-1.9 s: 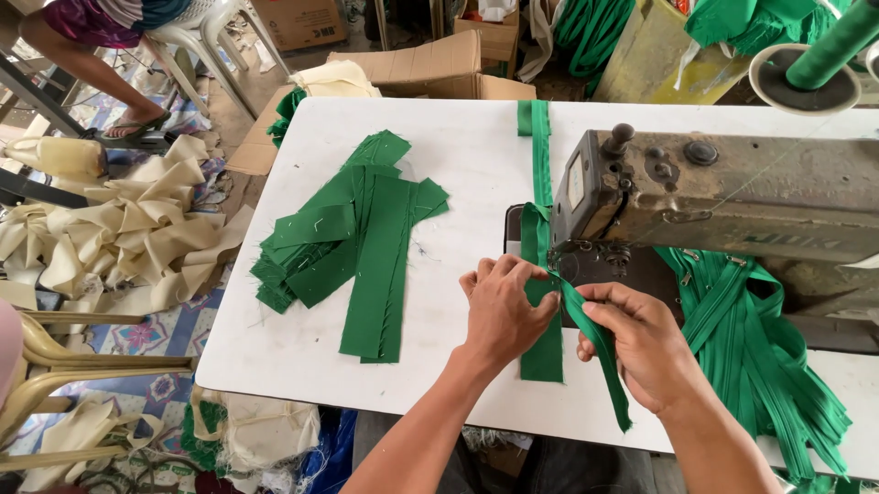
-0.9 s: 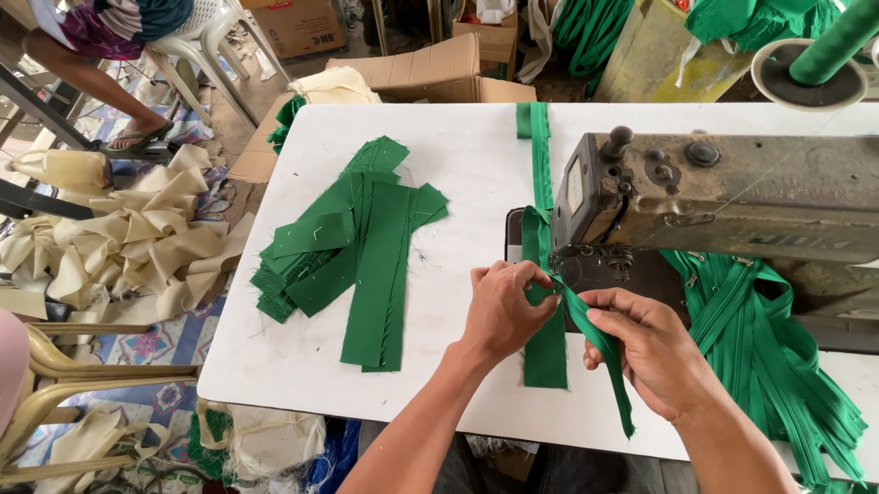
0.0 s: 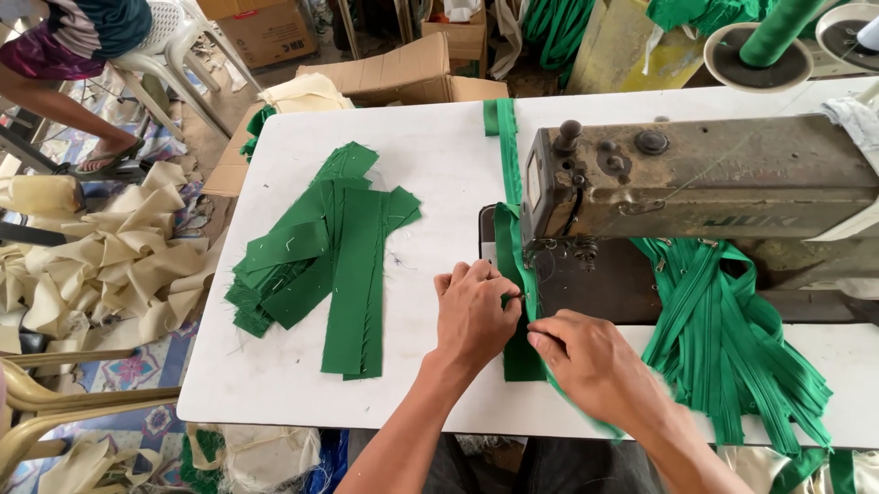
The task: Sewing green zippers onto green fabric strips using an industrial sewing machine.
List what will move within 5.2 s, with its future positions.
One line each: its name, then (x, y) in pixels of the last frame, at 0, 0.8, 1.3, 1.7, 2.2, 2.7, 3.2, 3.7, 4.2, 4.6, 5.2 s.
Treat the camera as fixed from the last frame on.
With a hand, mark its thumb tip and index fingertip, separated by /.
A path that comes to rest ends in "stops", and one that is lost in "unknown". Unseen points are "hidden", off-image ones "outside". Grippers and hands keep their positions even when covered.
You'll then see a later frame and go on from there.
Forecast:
green zipper: (533, 313) (527, 323) (530, 320) (537, 326) (547, 319) (539, 312) (535, 328) (536, 319) (538, 296) (537, 267) (537, 270)
green fabric strip: (512, 288) (511, 290) (515, 286) (521, 294) (531, 291) (526, 291) (516, 295) (523, 292) (523, 267) (524, 253) (514, 252)
left hand: (510, 295)/(516, 298) (498, 256)/(510, 276) (505, 259)/(508, 246) (551, 456)/(535, 399) (559, 441)/(539, 447) (549, 431)/(537, 436) (527, 302)/(526, 285) (525, 275)/(518, 266) (531, 270)/(514, 270) (525, 254)/(506, 243) (512, 295)/(529, 283)
right hand: (538, 335)/(534, 336) (528, 347)/(529, 321) (530, 351)/(532, 324) (577, 397)/(588, 395) (554, 430)/(564, 374) (546, 444)/(550, 387) (531, 462)/(548, 379) (533, 440)/(550, 377) (526, 421)/(549, 342) (527, 392)/(551, 306) (540, 376)/(547, 313)

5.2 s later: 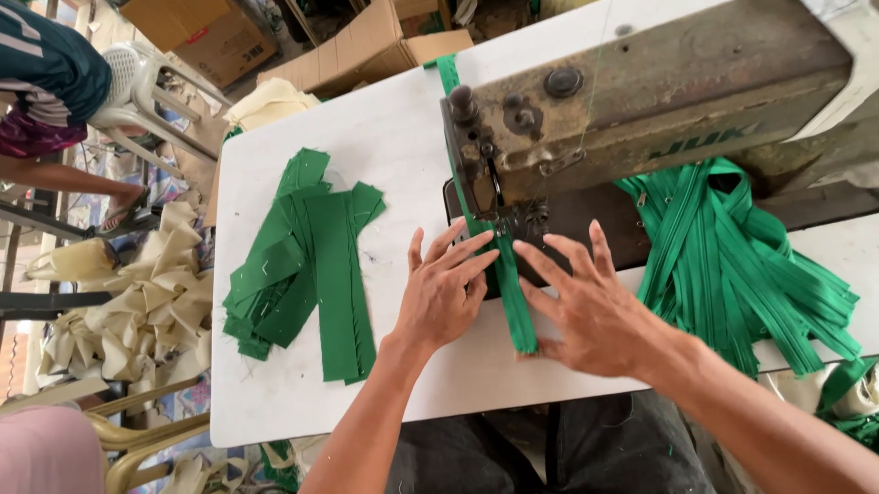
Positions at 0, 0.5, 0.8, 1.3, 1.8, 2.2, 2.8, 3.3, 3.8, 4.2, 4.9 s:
green fabric strip: (477, 226) (470, 211) (468, 209) (467, 204) (463, 199) (463, 201) (463, 203) stops
left hand: (481, 273)/(497, 255) (483, 279)/(496, 257) (487, 280)/(489, 244) (491, 263)/(489, 240) (483, 235)/(489, 235) (485, 251)/(487, 239) (483, 245)/(485, 247) (480, 263)/(486, 261) (483, 315)/(499, 266) (488, 307)/(499, 266) (492, 310)/(486, 265)
right hand: (524, 349)/(522, 282) (510, 264)/(509, 247) (519, 263)/(510, 249) (515, 233)/(505, 246) (505, 245)/(506, 237) (513, 237)/(508, 235) (513, 229)/(506, 238) (509, 252)/(510, 263) (522, 295)/(514, 278) (545, 302)/(516, 276) (536, 300)/(512, 279)

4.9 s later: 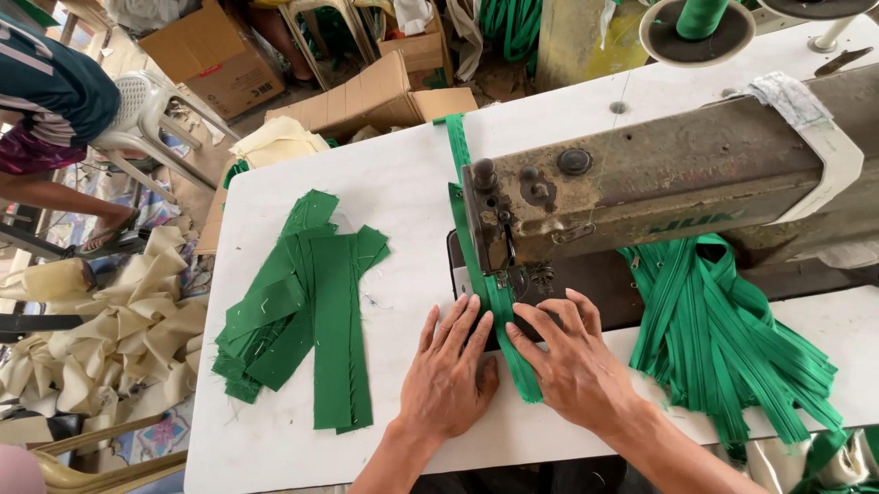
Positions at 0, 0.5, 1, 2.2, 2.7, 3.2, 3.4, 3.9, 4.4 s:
green fabric strip: (471, 258) (470, 254) (469, 251) (465, 242) (466, 232) (491, 285) stops
left hand: (494, 359)/(489, 314) (494, 355)/(489, 313) (491, 360)/(492, 314) (511, 325)/(497, 301) (511, 316)/(499, 294) (521, 331)/(509, 312) (522, 341)/(510, 323) (518, 335)/(506, 314) (516, 335)/(502, 314)

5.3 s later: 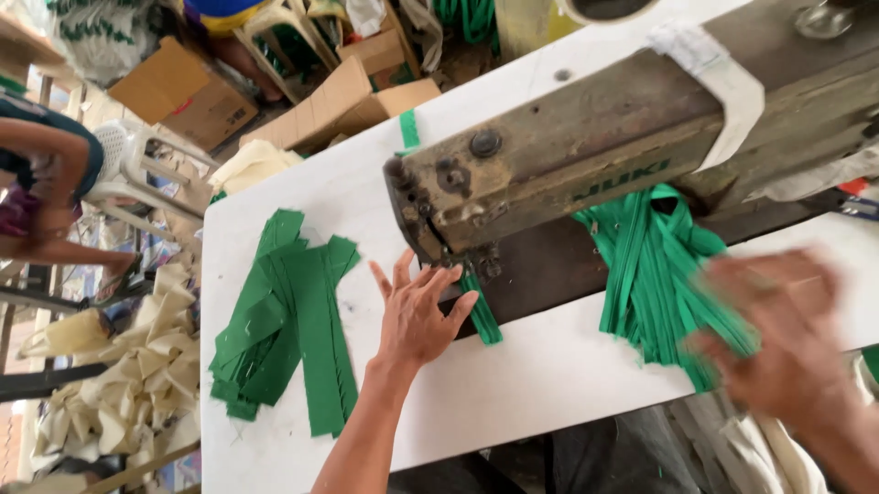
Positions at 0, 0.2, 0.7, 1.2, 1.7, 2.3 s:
green zipper: (464, 268) (456, 261) (444, 258) (427, 224) (423, 205) (417, 190)
green fabric strip: hidden hidden (416, 211) (412, 199) (403, 185) (394, 170)
left hand: (472, 297)/(460, 272) (453, 282)/(445, 279) (437, 268)/(444, 239) (437, 249)/(440, 225) (438, 238)/(430, 202) (429, 213)/(419, 181)
right hand: (679, 347)/(686, 280) (506, 425)/(507, 340) (469, 436)/(470, 342) (459, 414)/(463, 329) (451, 386)/(456, 308) (460, 395)/(461, 318)

